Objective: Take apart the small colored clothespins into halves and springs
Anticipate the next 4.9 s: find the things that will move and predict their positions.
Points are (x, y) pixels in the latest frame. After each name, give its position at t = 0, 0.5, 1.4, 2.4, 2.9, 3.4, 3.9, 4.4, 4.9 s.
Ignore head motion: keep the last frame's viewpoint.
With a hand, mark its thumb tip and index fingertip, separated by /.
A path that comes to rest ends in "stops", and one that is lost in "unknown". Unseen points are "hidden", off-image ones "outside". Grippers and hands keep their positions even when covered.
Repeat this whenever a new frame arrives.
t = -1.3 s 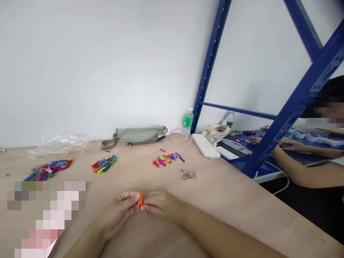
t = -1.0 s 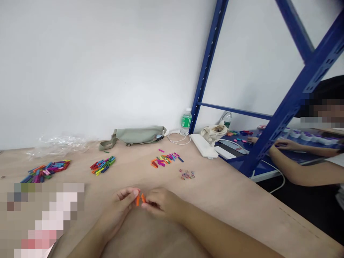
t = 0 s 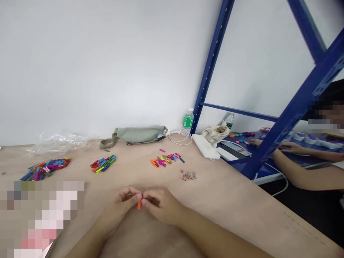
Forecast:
dark blue clothespin: hidden hidden hidden hidden hidden hidden (146, 196) (143, 194) (139, 198)
left hand: (141, 194)/(144, 196) (142, 196)/(144, 199) (139, 191)/(139, 197) (135, 190)/(137, 184) unknown
right hand: (145, 200)/(144, 205) (147, 203)/(147, 209) (183, 177)/(190, 183) (156, 175)/(153, 172) (155, 185)/(152, 181) (156, 183)/(153, 181) (149, 201)/(148, 198) (145, 200)/(151, 203) (144, 208)/(152, 217)

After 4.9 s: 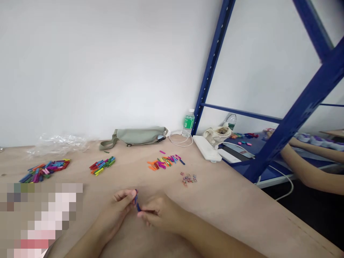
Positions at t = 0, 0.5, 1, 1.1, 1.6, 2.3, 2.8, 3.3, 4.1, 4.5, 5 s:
dark blue clothespin: (137, 202) (135, 194) (138, 197) (139, 196) (140, 204) (144, 208) (140, 204) (140, 200) hidden hidden hidden
left hand: (136, 192)/(139, 195) (134, 188)/(138, 188) (136, 191)/(139, 190) (137, 192)/(140, 192) (139, 195)/(140, 198) (140, 200)/(142, 203) (138, 197)/(138, 199) (137, 193)/(138, 195) (132, 188)/(132, 185) (109, 178)/(109, 166) (103, 173)/(109, 169)
right hand: (141, 213)/(150, 222) (171, 183)/(176, 188) (149, 189)/(148, 187) (142, 198)/(143, 199) (145, 198)/(144, 212) (147, 201)/(148, 212) (169, 181)/(174, 187) (147, 200)/(144, 189) (149, 180)/(148, 175) (146, 194)/(149, 195) (149, 192)/(152, 194)

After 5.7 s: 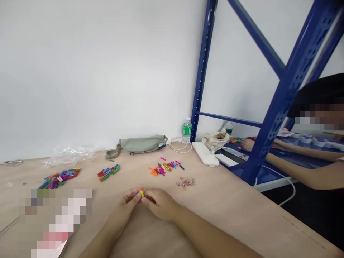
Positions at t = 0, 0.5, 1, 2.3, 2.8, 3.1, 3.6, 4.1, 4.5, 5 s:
yellow clothespin: (142, 193) (141, 198) (141, 201) (138, 197) (138, 196) (140, 197) (141, 207) (142, 208) (140, 201) (147, 201)
yellow clothespin half: hidden hidden hidden (145, 193) (154, 174) (156, 176) (156, 176) (156, 176) (156, 176) hidden
left hand: (141, 192)/(144, 187) (140, 192)/(144, 200) (140, 193)/(145, 198) (136, 190)/(140, 190) (135, 189)/(139, 189) (136, 190)/(140, 191) (141, 196)/(144, 199) (141, 197)/(142, 199) (138, 193)/(140, 193) (142, 195)/(143, 195)
right hand: (144, 198)/(146, 203) (142, 200)/(144, 210) (142, 202)/(144, 212) (146, 196)/(150, 204) (155, 176)/(160, 183) (144, 188)/(148, 196) (144, 200)/(141, 212) (150, 206)/(155, 211) (170, 187)/(174, 192) (153, 198)/(154, 188)

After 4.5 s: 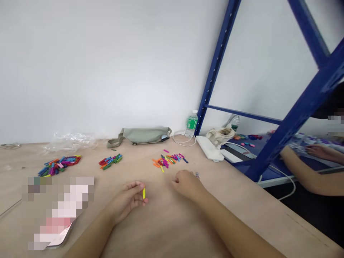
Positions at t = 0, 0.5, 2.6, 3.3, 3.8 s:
yellow clothespin: (144, 192) (150, 192) (162, 169) stops
right hand: (175, 180)/(179, 185) (159, 191)/(160, 181) (163, 184)/(166, 187) (153, 194)/(156, 196) (150, 192)/(157, 198)

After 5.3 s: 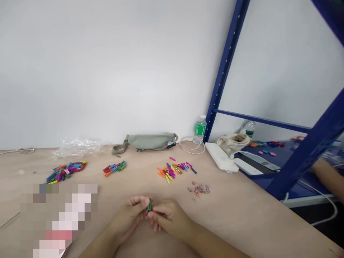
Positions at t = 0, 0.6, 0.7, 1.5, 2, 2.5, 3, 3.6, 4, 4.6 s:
dark green clothespin: (150, 206) (150, 209) (150, 209) (146, 203) (147, 204) (151, 210) (149, 206) (149, 207) (153, 207) (161, 181)
left hand: (150, 199)/(154, 206) (150, 200)/(153, 207) (150, 200)/(153, 205) (146, 194)/(148, 194) (146, 195)/(148, 195) (149, 200)/(152, 202) (147, 197)/(149, 200) (147, 198)/(150, 199) (149, 199)/(152, 199) (147, 197)/(148, 194)
right hand: (150, 212)/(153, 225) (151, 212)/(153, 225) (152, 212)/(154, 224) (180, 198)/(183, 203) (171, 175)/(171, 174) (155, 205)/(154, 213) (177, 192)/(177, 196) (191, 189)/(194, 192) (157, 215)/(157, 207) (168, 184)/(164, 185)

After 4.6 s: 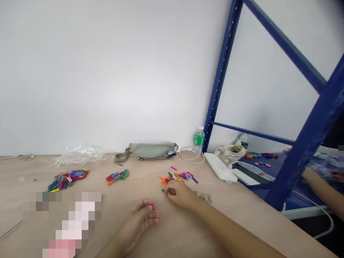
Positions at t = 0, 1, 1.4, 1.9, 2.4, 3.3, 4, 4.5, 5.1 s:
dark green clothespin: (164, 191) (171, 184) stops
lime green clothespin: hidden hidden hidden (158, 207) (163, 213) (161, 219) (154, 205) (157, 214) (161, 224)
left hand: (153, 205)/(153, 202) (131, 186)/(134, 176) (133, 181)/(134, 175) (157, 203)/(156, 196) (162, 208)/(166, 213) (161, 209)/(165, 215) (152, 198)/(153, 197) (158, 204)/(158, 208) (160, 213)/(160, 218)
right hand: (172, 192)/(168, 194) (171, 210)/(173, 213) (170, 210)/(171, 213) (164, 216)/(167, 217) (162, 220)/(171, 229) (163, 224)/(168, 239) (173, 178)/(177, 189) (160, 209)/(159, 223) (163, 219)/(167, 231)

